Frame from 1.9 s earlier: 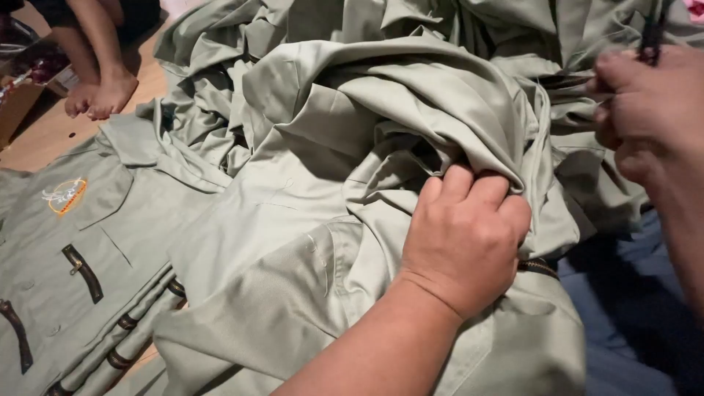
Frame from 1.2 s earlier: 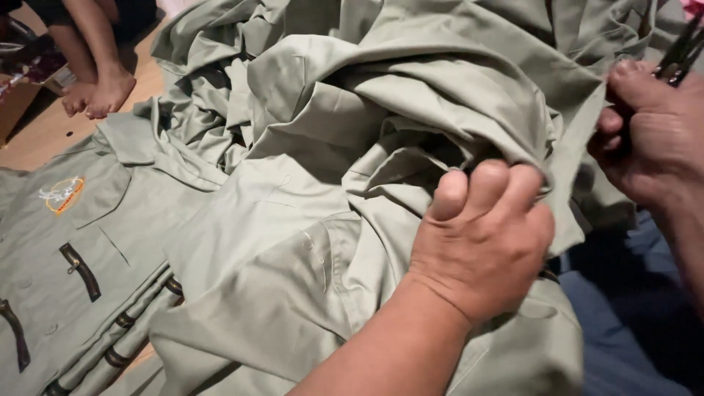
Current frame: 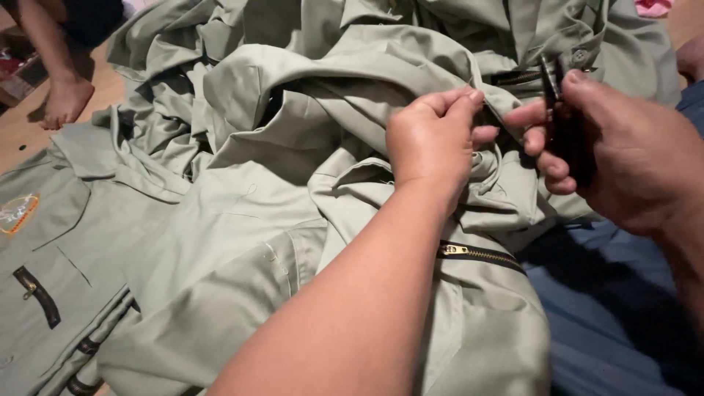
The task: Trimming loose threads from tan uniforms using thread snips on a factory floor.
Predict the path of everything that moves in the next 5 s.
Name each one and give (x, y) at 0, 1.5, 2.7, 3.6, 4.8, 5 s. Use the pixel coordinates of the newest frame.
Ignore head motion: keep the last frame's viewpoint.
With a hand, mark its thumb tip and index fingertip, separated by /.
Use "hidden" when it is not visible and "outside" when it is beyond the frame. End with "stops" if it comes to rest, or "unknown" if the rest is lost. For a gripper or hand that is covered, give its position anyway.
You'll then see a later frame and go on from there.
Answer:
black thread snips: (561, 110) (519, 157) (518, 152) (515, 140) (449, 161) (398, 182)
tan uniform shirt: (363, 215) (359, 221) (356, 219) (353, 226) (340, 216) (338, 217)
left hand: (479, 93)/(480, 98) (464, 115)/(458, 108) (462, 121)/(456, 115) (467, 149)/(452, 97) (439, 217)/(428, 157) (453, 222)/(437, 176)
right hand: (568, 76)/(509, 121) (508, 134)/(486, 169) (507, 129)/(489, 169) (478, 162)/(471, 139) (419, 179)/(422, 160) (378, 200)/(378, 196)

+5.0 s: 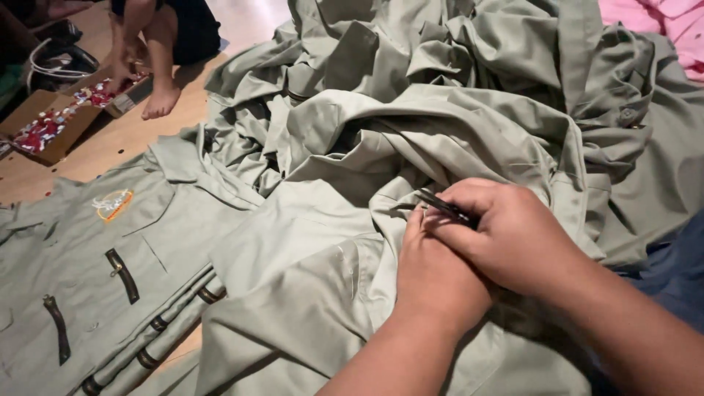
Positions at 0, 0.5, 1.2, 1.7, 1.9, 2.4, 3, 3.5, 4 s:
black thread snips: (451, 210) (315, 257) (525, 133) (507, 140) (412, 183) (395, 184) (556, 132) (596, 121) (589, 135)
tan uniform shirt: (391, 236) (392, 228) (428, 240) (451, 246) (442, 244) (438, 249) (468, 251) (449, 249) (445, 254)
left hand: (496, 253)/(483, 210) (495, 263)/(487, 221) (425, 198)/(401, 157) (447, 233)/(448, 222) (503, 302)/(482, 303) (360, 201)/(337, 203) (491, 146)/(470, 118) (524, 162)/(527, 136) (542, 159)/(525, 161)
right hand: (432, 224)/(431, 221) (310, 288)/(310, 273) (497, 150)/(499, 151) (497, 157)/(468, 142) (400, 199)/(374, 191) (381, 203)/(370, 191) (512, 129)/(520, 92) (553, 131)/(560, 123) (542, 140)/(548, 144)

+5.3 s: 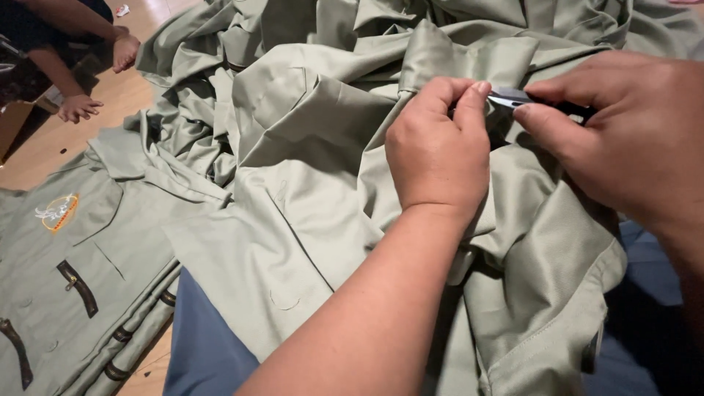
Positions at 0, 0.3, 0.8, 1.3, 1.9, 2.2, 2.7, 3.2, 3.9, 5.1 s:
black thread snips: (533, 106) (544, 103) (540, 109) (539, 99) (539, 105) (560, 97) (575, 77) (568, 94) (572, 82) (518, 125)
left hand: (478, 88)/(479, 94) (492, 92)/(490, 104) (491, 108)/(491, 116) (480, 104)/(479, 113) (476, 111)/(480, 109) (506, 118)/(517, 109) (505, 126)/(494, 129) (465, 107)/(476, 115) (513, 131)/(501, 134) (486, 130)/(485, 125)
right hand: (525, 99)/(530, 82) (539, 99)/(539, 79) (529, 105)/(537, 91) (546, 97)/(545, 85) (494, 134)/(516, 103) (520, 112)/(526, 121) (530, 97)/(546, 110) (512, 109)/(517, 95) (523, 101)/(532, 118) (522, 132)/(529, 132)

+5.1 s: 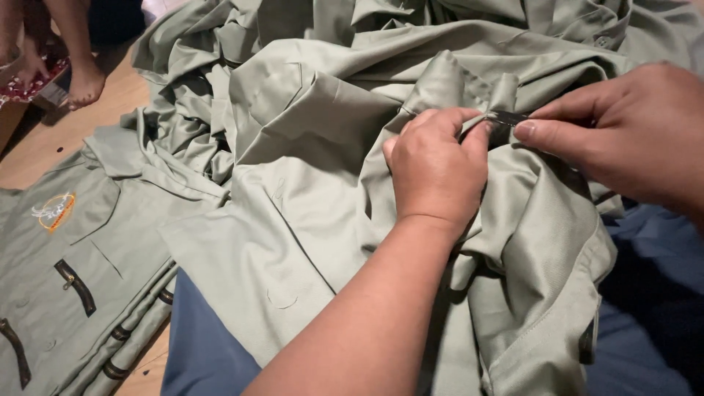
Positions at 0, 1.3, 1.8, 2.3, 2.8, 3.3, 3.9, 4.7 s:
black thread snips: (517, 120) (554, 103) (567, 87) (548, 95) (586, 73) (561, 91) (546, 87) (587, 68)
left hand: (485, 125)/(483, 121) (532, 149)/(517, 163) (435, 117)/(436, 100) (489, 127)/(498, 107) (511, 126)/(500, 126) (495, 135)/(484, 101) (475, 109)/(480, 135) (472, 133)/(466, 126)
right hand: (520, 127)/(527, 127) (521, 127)/(543, 119) (535, 106)/(556, 86) (508, 100)/(506, 82) (535, 82)/(542, 99) (510, 116)/(515, 97) (506, 113)/(501, 92) (649, 29)/(637, 72)

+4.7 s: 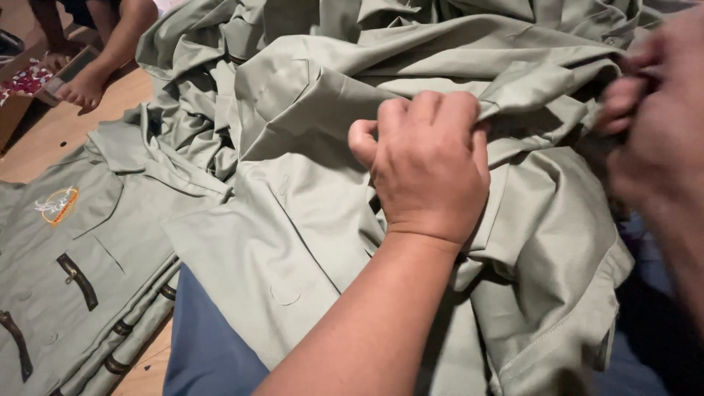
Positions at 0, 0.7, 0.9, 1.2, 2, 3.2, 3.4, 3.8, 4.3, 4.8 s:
black thread snips: (593, 68) (631, 50) (561, 105) (555, 109) (582, 70) (638, 48) (585, 68) (658, 48) (647, 53) (596, 70)
left hand: (476, 133)/(470, 125) (485, 152)/(494, 167) (493, 150)/(473, 132) (514, 140)/(463, 120) (504, 159)/(458, 102) (435, 107)/(412, 161) (431, 94)/(410, 151) (402, 75)/(404, 137) (435, 88)/(436, 141) (431, 78)/(439, 132)
right hand: (656, 30)/(643, 73) (573, 60)/(568, 87) (512, 129)/(515, 113) (517, 134)/(512, 126) (529, 86)/(535, 107) (581, 58)/(588, 76) (539, 70)/(550, 84) (590, 60)/(624, 44) (585, 63)/(612, 44) (524, 90)/(570, 70)

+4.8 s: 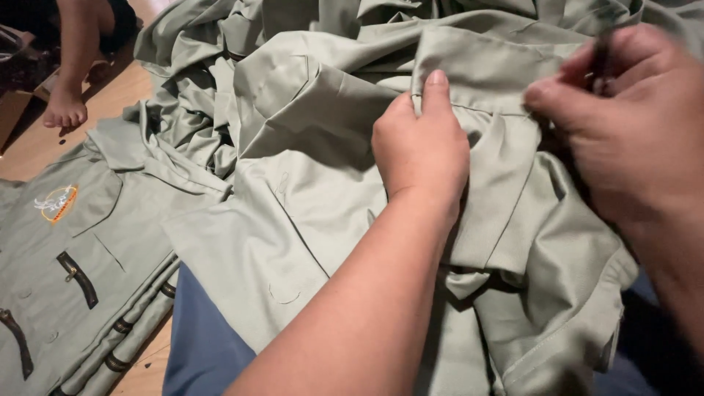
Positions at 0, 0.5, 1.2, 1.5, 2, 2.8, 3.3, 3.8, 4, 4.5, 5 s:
black thread snips: (601, 66) (556, 104) (599, 63) (511, 97) (513, 100) (499, 121) (488, 119) (480, 119) (480, 122) (476, 120) (624, 44)
left hand: (433, 74)/(441, 129) (441, 63)/(466, 139) (441, 80)/(454, 137) (426, 82)/(401, 87) (453, 110)/(459, 101) (429, 106)/(439, 107) (430, 109)/(436, 111) (419, 97)/(416, 99) (422, 99)/(418, 100) (420, 101)/(418, 103) (458, 115)/(449, 111)
right hand: (527, 86)/(574, 66) (479, 110)/(513, 57) (528, 85)/(562, 78) (498, 117)/(485, 95) (506, 127)/(483, 102) (490, 128)/(491, 98) (485, 126)/(491, 108) (476, 126)/(479, 105) (476, 129)/(472, 104) (475, 128)/(479, 112) (566, 69)/(585, 89)

